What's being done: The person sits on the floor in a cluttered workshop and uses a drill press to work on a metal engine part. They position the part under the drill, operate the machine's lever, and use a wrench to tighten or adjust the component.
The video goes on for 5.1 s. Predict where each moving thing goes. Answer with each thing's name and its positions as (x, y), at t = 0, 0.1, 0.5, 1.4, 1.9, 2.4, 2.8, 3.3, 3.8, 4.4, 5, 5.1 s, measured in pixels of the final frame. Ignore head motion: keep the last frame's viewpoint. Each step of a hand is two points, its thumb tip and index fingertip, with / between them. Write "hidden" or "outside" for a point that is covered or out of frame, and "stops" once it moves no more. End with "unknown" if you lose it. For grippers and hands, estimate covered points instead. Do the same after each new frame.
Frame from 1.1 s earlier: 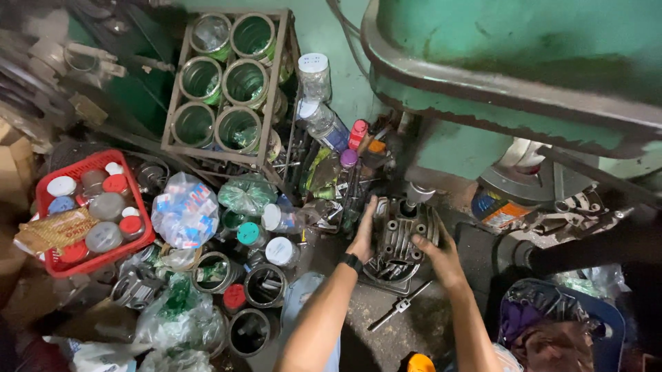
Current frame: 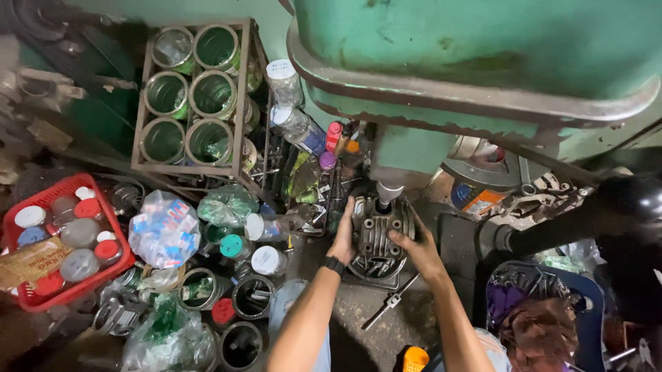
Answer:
left hand: (350, 198)/(375, 203) (351, 199)/(375, 203) (351, 198)/(373, 203) (352, 198)/(376, 203) (352, 198)/(378, 202) (353, 198)/(378, 202) (353, 197)/(378, 203) (354, 198)/(378, 203) (353, 198)/(378, 203) (353, 198)/(363, 204) (379, 65)/(390, 41) (376, 64)/(384, 43)

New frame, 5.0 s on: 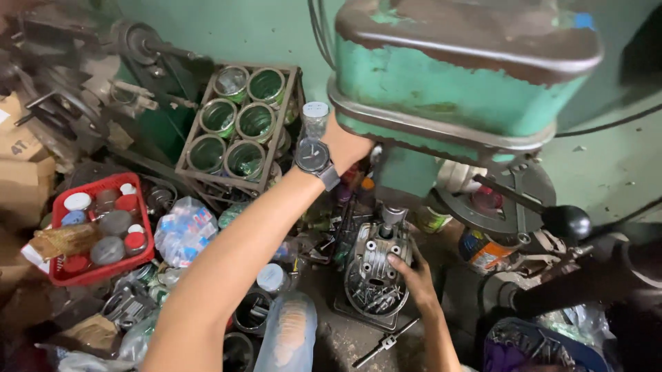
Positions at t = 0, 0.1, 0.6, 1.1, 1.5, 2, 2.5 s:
long silver wrench: (519, 207) (519, 207) (519, 207) (504, 221) (492, 265) (413, 298) (385, 276)
left hand: (385, 113)/(394, 98) (382, 112)/(390, 99) (354, 233)/(361, 242) (355, 236)/(371, 238) (364, 236)/(380, 239) stops
right hand: (392, 257)/(402, 240) (392, 257)/(400, 241) (386, 257)/(405, 241) (509, 228)/(526, 233) (487, 299)/(480, 296) (425, 338)/(413, 345) (406, 307)/(397, 317)

